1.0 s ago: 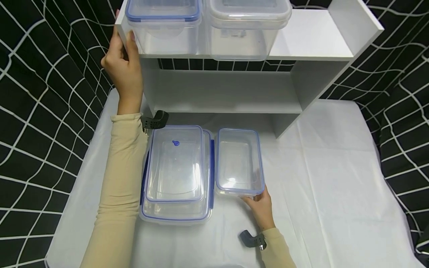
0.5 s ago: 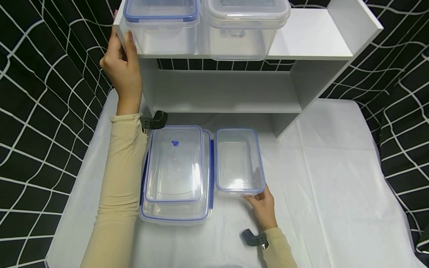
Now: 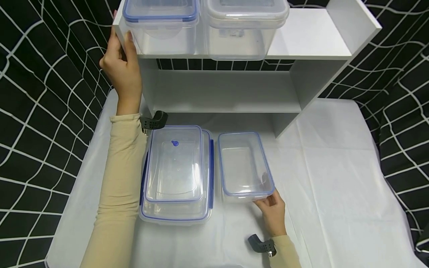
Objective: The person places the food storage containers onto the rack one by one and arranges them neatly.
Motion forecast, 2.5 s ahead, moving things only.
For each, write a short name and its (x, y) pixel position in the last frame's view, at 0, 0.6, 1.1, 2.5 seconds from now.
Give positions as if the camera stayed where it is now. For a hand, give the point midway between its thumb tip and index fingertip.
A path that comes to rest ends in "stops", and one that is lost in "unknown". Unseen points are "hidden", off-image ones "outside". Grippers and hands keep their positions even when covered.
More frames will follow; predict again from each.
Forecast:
deep clear container with light blue rim: (245, 167) (237, 166) (234, 165) hidden
right hand: (263, 183) (254, 183) (251, 178) unknown

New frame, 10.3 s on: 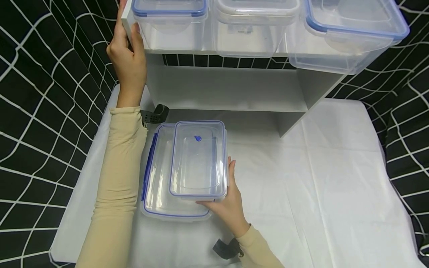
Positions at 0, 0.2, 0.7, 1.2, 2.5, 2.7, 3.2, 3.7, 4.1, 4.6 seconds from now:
clear container with blue vent on lid: (198, 159) (198, 159) (212, 160) (211, 158) (230, 148) (231, 145) (228, 137) (222, 128) (219, 120) (212, 111)
right hand: (225, 175) (221, 172) (231, 174) (230, 173) (243, 171) (245, 169) (243, 162) (238, 153) (234, 145) (228, 137)

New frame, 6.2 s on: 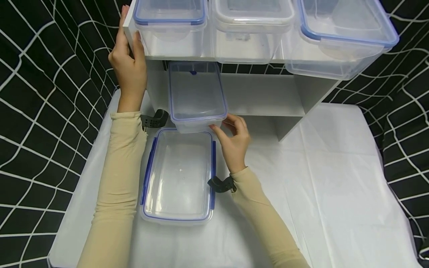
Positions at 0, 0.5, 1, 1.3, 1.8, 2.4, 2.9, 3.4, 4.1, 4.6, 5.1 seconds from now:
clear container with blue vent on lid: (197, 93) (194, 90) (194, 90) (192, 86) (186, 81) stops
right hand: (226, 121) (223, 120) (226, 114) (221, 110) (215, 106) (233, 129) (231, 166) (223, 192) (216, 201) (220, 198) (220, 197)

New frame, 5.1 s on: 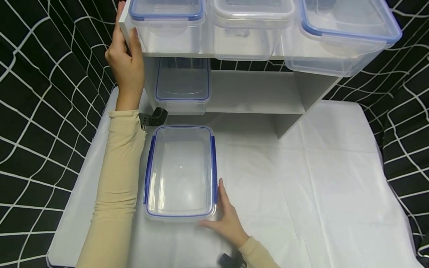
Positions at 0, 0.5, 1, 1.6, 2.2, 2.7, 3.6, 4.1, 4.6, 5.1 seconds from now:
large clear container with dark blue latches: (182, 173) (183, 172) (203, 175) (202, 175) (212, 176) (209, 174) (214, 173) (241, 174) (277, 172) (287, 148)
right hand: (219, 195) (220, 194) (240, 195) (236, 192) (245, 196) (241, 193) (245, 195) (272, 197) (307, 204) (316, 187)

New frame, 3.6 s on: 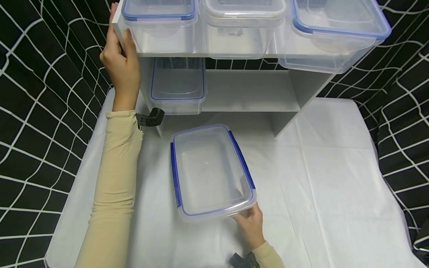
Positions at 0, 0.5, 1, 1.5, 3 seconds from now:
large clear container with dark blue latches: (211, 172) (238, 172) (273, 170) (283, 145) hidden
right hand: (243, 193) (269, 194) (303, 200) (311, 184) unknown

